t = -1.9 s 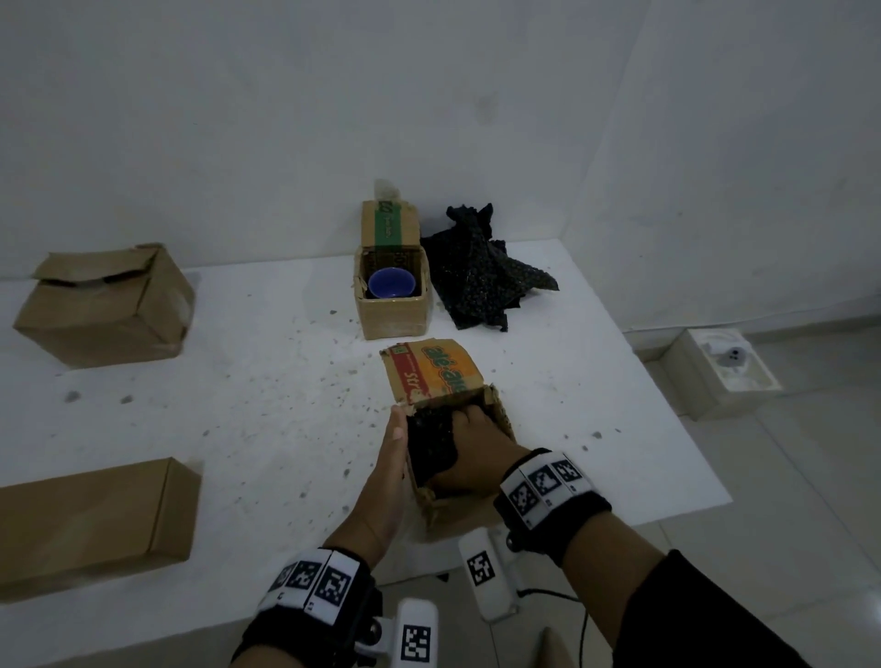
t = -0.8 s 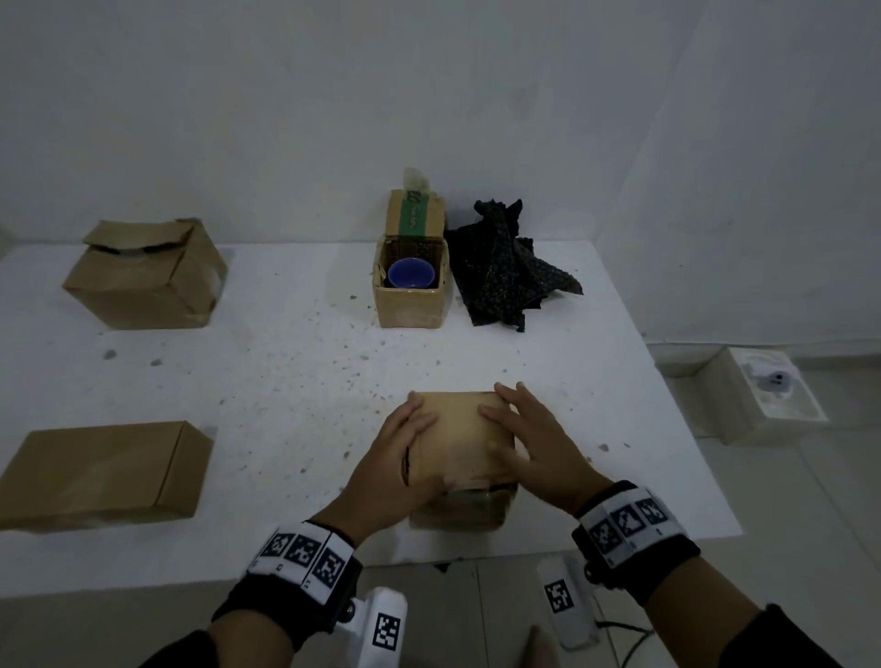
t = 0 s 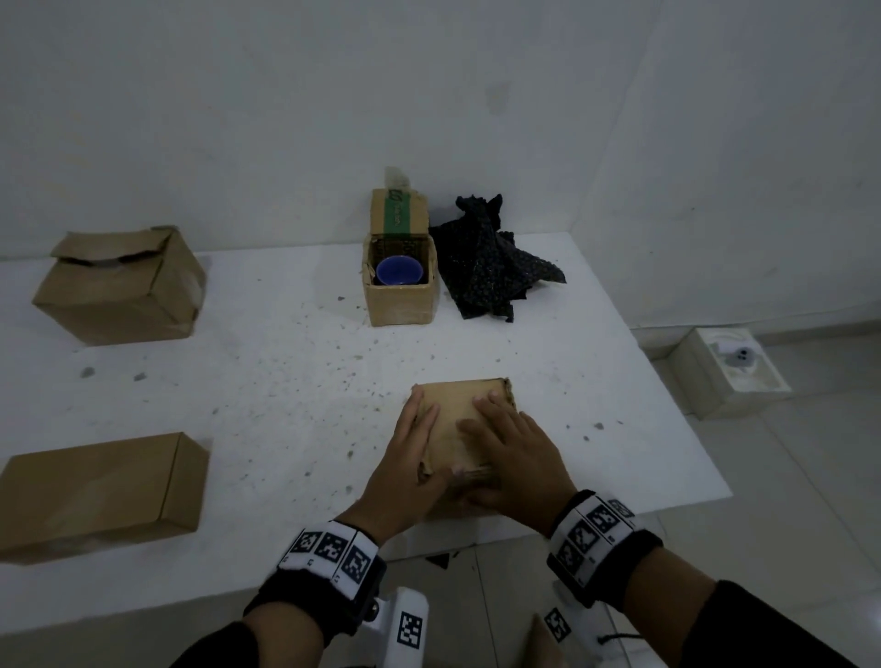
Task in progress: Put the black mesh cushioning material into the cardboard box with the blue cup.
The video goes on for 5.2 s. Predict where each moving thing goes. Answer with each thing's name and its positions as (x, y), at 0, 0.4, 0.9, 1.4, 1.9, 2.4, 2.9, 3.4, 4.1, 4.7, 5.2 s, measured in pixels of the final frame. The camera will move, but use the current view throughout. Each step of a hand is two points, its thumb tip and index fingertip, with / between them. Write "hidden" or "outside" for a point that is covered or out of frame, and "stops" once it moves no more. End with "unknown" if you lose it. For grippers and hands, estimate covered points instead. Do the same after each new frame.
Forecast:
small cardboard box with orange-printed flap: (463, 443) (461, 441) (452, 462) (452, 462) hidden hidden hidden hidden hidden hidden hidden
black mesh sheet: (482, 253) (482, 253) (482, 253) (482, 235) (487, 228) (432, 196) (393, 253) (386, 264) stops
left hand: (464, 462)/(436, 399) (462, 467)/(433, 399) (476, 332)/(464, 295) (502, 272)/(477, 240) (490, 249)/(476, 220) (396, 213)/(401, 199) (365, 255)/(378, 242) (366, 259)/(381, 236) (366, 272)/(364, 232) stops
right hand: (457, 501)/(463, 436) (488, 522)/(466, 434) (494, 343)/(487, 335) (495, 274)/(475, 242) (502, 233)/(500, 225) (473, 195)/(457, 185) (411, 235)/(417, 245) (396, 269)/(399, 257) (375, 265)/(378, 268) (374, 263)/(378, 271) (374, 272)/(381, 256)

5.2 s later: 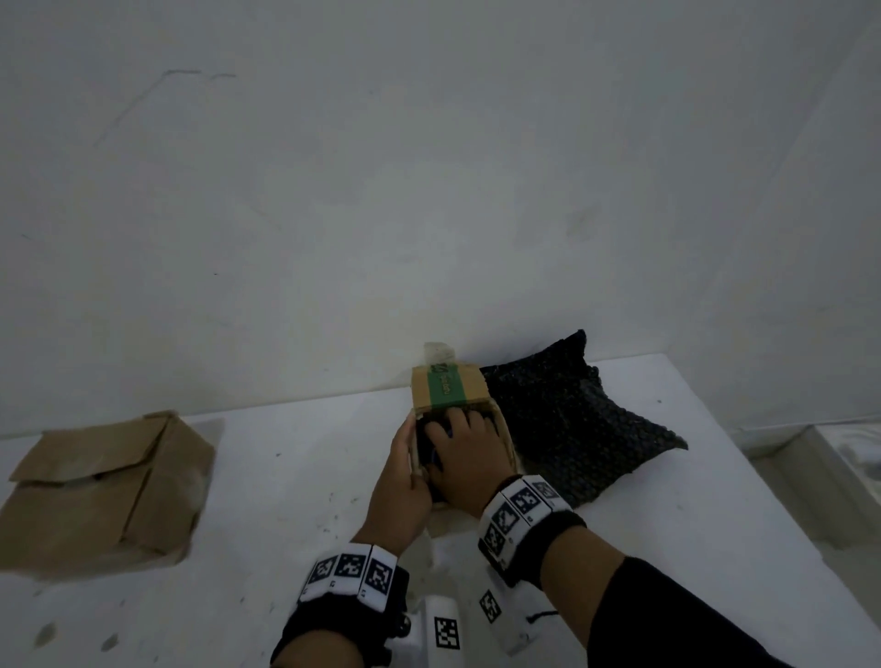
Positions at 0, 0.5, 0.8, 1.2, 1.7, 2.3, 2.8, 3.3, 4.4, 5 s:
black mesh sheet: (562, 408) (562, 408) (568, 392) (578, 396) (556, 398) (580, 347) (521, 355) (470, 481) (431, 478) (436, 480)
left hand: (418, 471)/(418, 412) (431, 459)/(428, 409) (541, 419)/(529, 372) (564, 425)/(539, 361) (547, 413)/(531, 377) (591, 376)/(559, 324) (498, 376)/(496, 356) (440, 476)/(473, 472) (430, 472)/(411, 421) (428, 472)/(415, 422)
right hand: (425, 462)/(432, 431) (466, 455)/(460, 435) (573, 408)/(557, 388) (603, 401)/(578, 351) (569, 403)/(555, 394) (587, 324)/(585, 317) (566, 348)/(532, 356) (491, 465)/(476, 468) (440, 477)/(468, 495) (440, 477)/(453, 464)

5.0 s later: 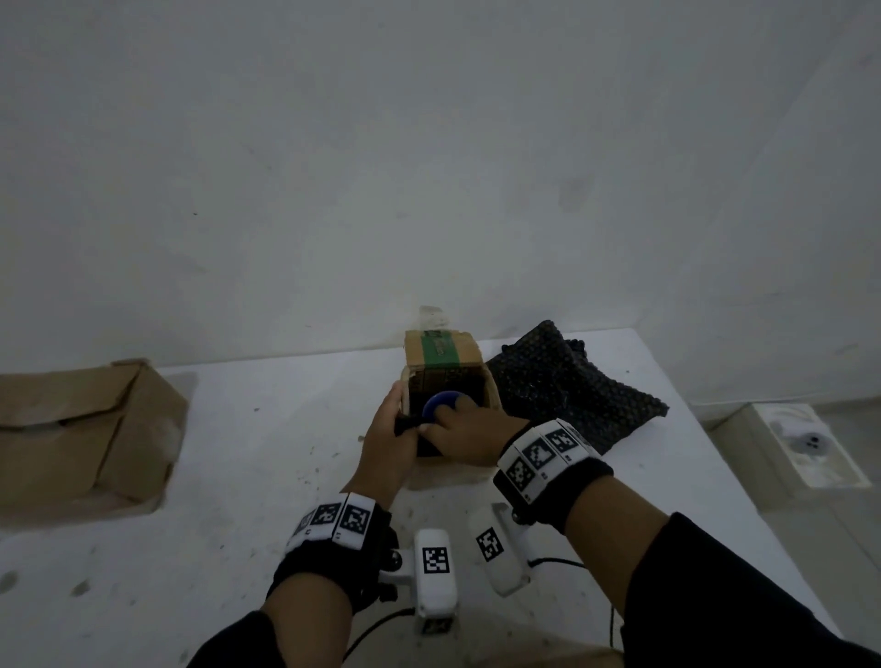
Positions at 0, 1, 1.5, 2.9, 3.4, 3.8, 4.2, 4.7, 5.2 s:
black mesh sheet: (564, 381) (564, 381) (564, 381) (563, 372) (579, 320) (460, 362) (428, 392) (422, 393) (437, 381)
left hand: (414, 427)/(402, 379) (389, 384)/(412, 374) (385, 389)/(405, 382) (544, 402)/(550, 358) (541, 341)/(548, 328) (436, 379)/(440, 362) (391, 359)/(401, 348) (370, 363)/(402, 361) (387, 379)/(406, 365)
right hand: (426, 432)/(436, 421) (426, 420)/(443, 421) (433, 409)/(443, 385) (546, 404)/(548, 387) (562, 333)/(566, 325) (477, 364)/(462, 376) (444, 393)/(449, 393) (428, 384)/(436, 388) (414, 411)/(424, 409)

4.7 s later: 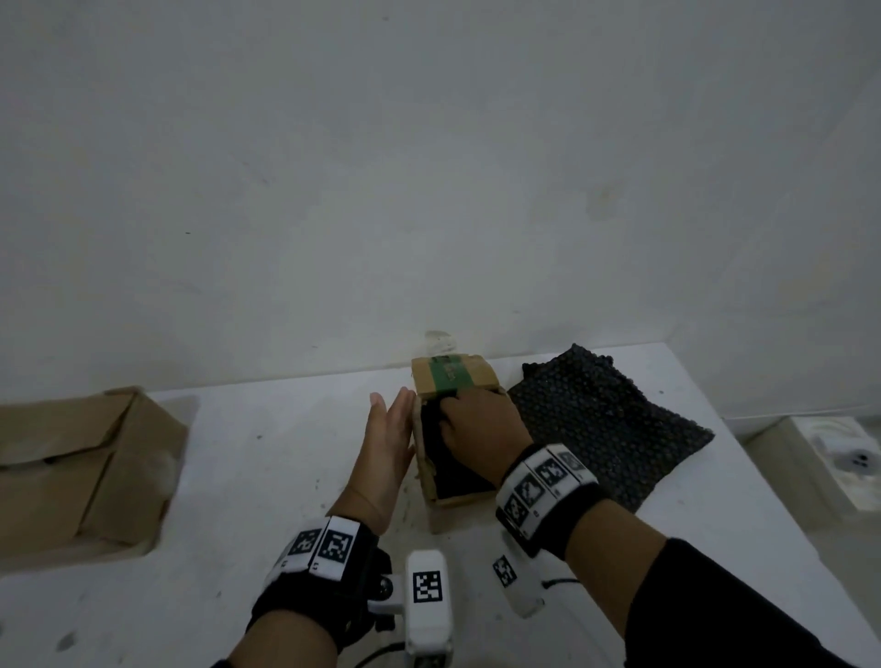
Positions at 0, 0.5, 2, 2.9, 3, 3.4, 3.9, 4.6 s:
black mesh sheet: (435, 427) (452, 413) (447, 416) (447, 416) (447, 416) hidden hidden hidden
black mesh sheet: (606, 424) (606, 424) (606, 424) (606, 424) (606, 424) (627, 437) (630, 433) (565, 346)
left hand: (377, 392)/(413, 386) (396, 409)/(418, 391) (413, 393)/(414, 387) (408, 399)/(425, 386) (429, 382)/(430, 382) (617, 407)/(601, 348) (616, 433)/(634, 359) (533, 322)/(536, 307)
right hand: (442, 413)/(451, 416) (427, 444)/(438, 438) (454, 495)/(483, 512) (439, 461)/(442, 417) (462, 447)/(453, 408) (618, 422)/(635, 367) (659, 422)/(660, 417) (569, 367)/(581, 318)

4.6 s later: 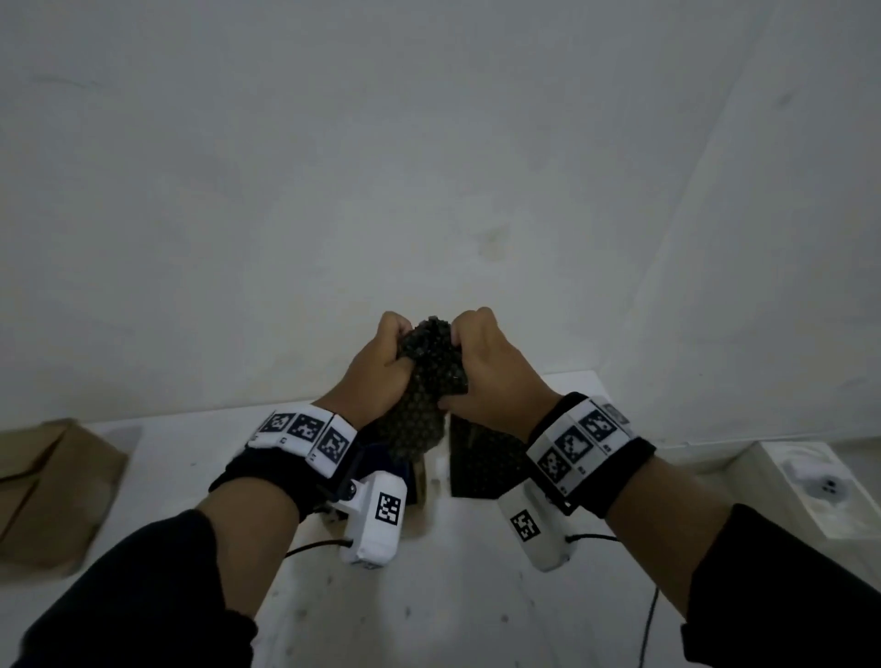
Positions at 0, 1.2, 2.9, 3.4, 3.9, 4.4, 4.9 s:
black mesh sheet: (424, 379) (373, 446) (356, 453) (350, 452) (355, 445) (354, 450) (343, 447)
left hand: (414, 356)/(412, 343) (341, 444)/(338, 414) unknown
right hand: (445, 397)/(452, 352) (368, 454)/(378, 443) (338, 484)/(367, 434) (329, 479)/(355, 451) (325, 475)/(347, 463) (344, 494)/(353, 443) (358, 483)/(356, 444)

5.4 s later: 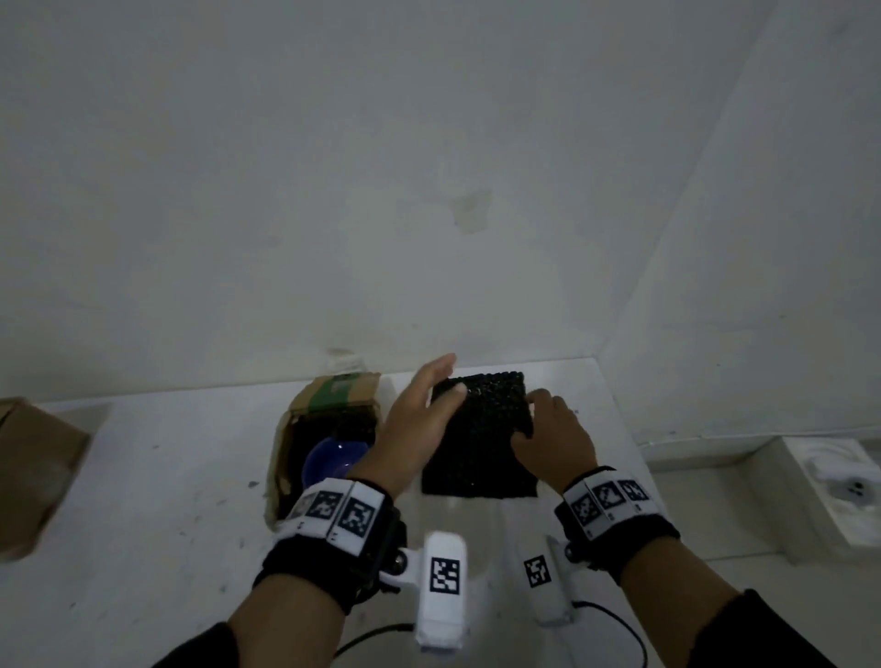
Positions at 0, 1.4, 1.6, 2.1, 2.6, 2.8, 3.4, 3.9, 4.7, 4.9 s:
cardboard box with green-taped flap: (325, 448) (325, 448) (325, 448) (325, 448) (325, 448) (325, 448) (325, 448) (325, 448) (325, 448) (338, 463)
black mesh sheet: (480, 435) (356, 449) (341, 459) (357, 450) (354, 452) (353, 453) (348, 451) (339, 457) (325, 464) (328, 464)
left hand: (464, 385)/(461, 356) (295, 456)/(285, 412) (297, 457)/(283, 405) (272, 459)/(285, 407) (245, 416)/(290, 407) (238, 415)/(279, 400) (258, 418)/(296, 411) (264, 427)/(284, 402) (257, 412)/(287, 398) (246, 414)/(271, 395)
right hand: (517, 433)/(529, 401) (375, 440)/(401, 426) (318, 464)/(326, 394) (295, 494)/(297, 436) (316, 488)/(310, 452) (335, 477)/(302, 451) (299, 488)/(342, 450) (290, 488)/(338, 429) (298, 442)/(299, 435) (355, 394)/(369, 373)

